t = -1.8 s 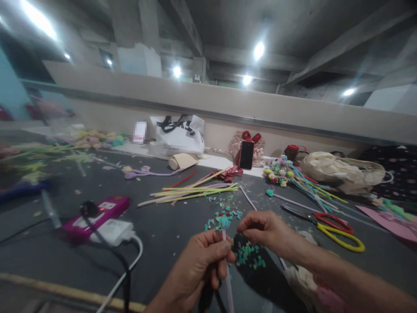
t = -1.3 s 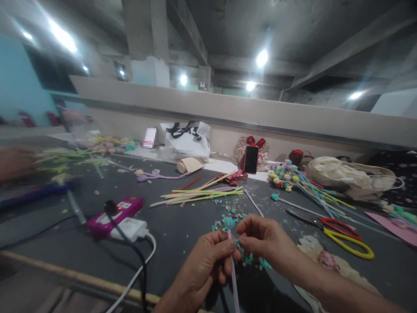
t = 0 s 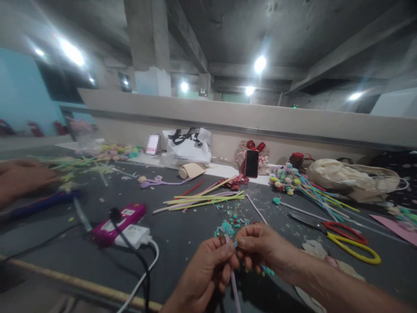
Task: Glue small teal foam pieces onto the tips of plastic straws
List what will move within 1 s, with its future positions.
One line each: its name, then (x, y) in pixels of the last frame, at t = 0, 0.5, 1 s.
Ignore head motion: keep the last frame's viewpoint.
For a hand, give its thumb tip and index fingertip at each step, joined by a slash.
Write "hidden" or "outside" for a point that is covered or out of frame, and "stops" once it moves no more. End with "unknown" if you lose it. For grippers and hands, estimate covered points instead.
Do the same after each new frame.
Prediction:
lilac straw with teal foam tip: (233, 274) (232, 276) (321, 299)
pink hot glue gun: (332, 263) (332, 263) (356, 303)
left hand: (234, 243)/(236, 264) (240, 249)/(237, 264) (322, 266)/(318, 275)
right hand: (237, 244)/(239, 254) (328, 270)/(322, 268) outside

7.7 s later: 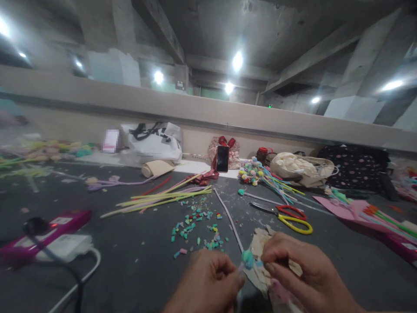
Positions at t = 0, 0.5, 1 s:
lilac straw with teal foam tip: (237, 280) (239, 291) (240, 294)
left hand: (245, 275)/(240, 296) (240, 286)/(236, 306) (237, 289)/(239, 309)
right hand: (269, 267)/(269, 278) (260, 272)/(263, 285) (257, 274)/(264, 291)

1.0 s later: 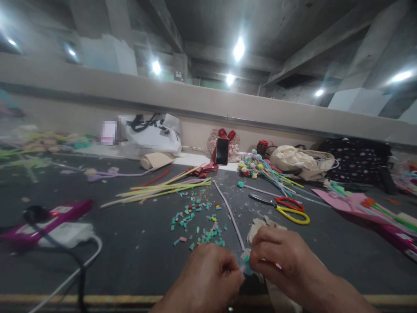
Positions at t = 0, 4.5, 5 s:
lilac straw with teal foam tip: (237, 278) (192, 288) (164, 285)
left hand: (234, 274)/(235, 292) (195, 252)/(197, 271) (177, 247)/(176, 266)

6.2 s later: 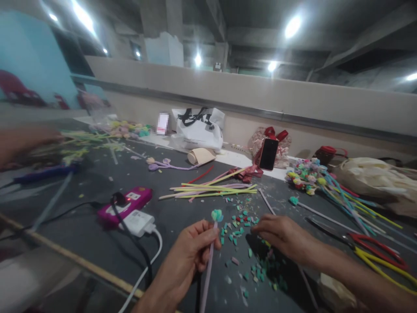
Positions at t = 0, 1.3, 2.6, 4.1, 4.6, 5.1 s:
lilac straw with teal foam tip: (210, 261) (246, 253) (247, 258) (244, 252) (245, 256) (245, 258)
left hand: (219, 228)/(218, 244) (247, 223)/(250, 238) (250, 235)/(250, 250) (248, 230)/(246, 243) (250, 233)/(248, 254) (250, 237)/(247, 255)
right hand: (264, 230)/(254, 233) (257, 239)/(261, 242) (254, 245)/(255, 245) (251, 233)/(255, 240) (255, 242)/(253, 247) (256, 241)/(253, 248)

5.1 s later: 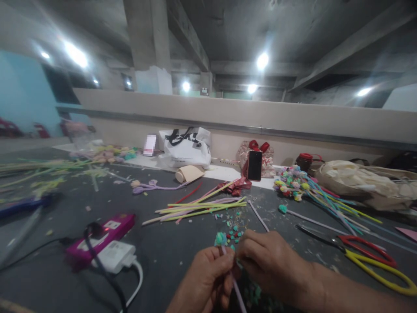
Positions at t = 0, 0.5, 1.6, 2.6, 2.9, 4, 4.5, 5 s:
left hand: (237, 252)/(236, 275) (240, 255)/(238, 265) (236, 253)/(233, 258) (234, 252)/(229, 256) (237, 253)/(232, 256) (237, 250)/(239, 278) (239, 254)/(235, 261) (241, 255)/(242, 285)
right hand: (244, 257)/(243, 266) (240, 261)/(245, 268) (243, 256)/(242, 263) (242, 241)/(242, 259) (240, 264)/(239, 258) (242, 258)/(246, 267) (241, 255)/(247, 265) (242, 259)/(247, 267)

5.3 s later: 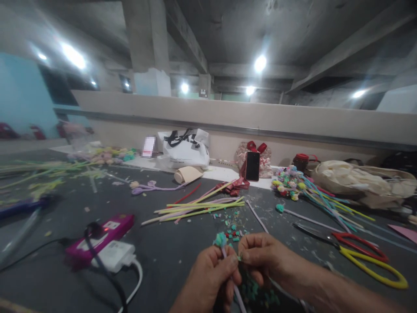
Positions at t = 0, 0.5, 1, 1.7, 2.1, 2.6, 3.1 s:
lilac straw with teal foam tip: (232, 278) (229, 275) (231, 276) (229, 273) (232, 262) (227, 262) (226, 265)
small green-teal foam piece: (238, 257) (236, 251) (238, 256) (242, 251) (232, 279) (226, 286) (247, 268)
left hand: (238, 250)/(238, 279) (233, 244)/(235, 274) (237, 248)/(238, 278) (236, 247)/(233, 262) (239, 252)/(236, 248) (232, 242)/(233, 258) (229, 242)/(234, 252)
right hand: (240, 257)/(245, 266) (240, 243)/(239, 253) (239, 255)/(243, 264) (241, 259)/(246, 266) (235, 285)/(241, 289) (228, 292)/(236, 294) (248, 273)/(255, 278)

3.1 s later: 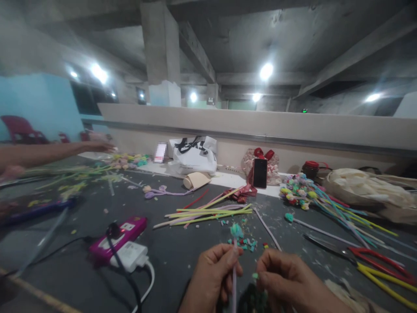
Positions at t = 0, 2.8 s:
small green-teal foam piece: (255, 276) outside
right hand: (257, 281)/(264, 287) outside

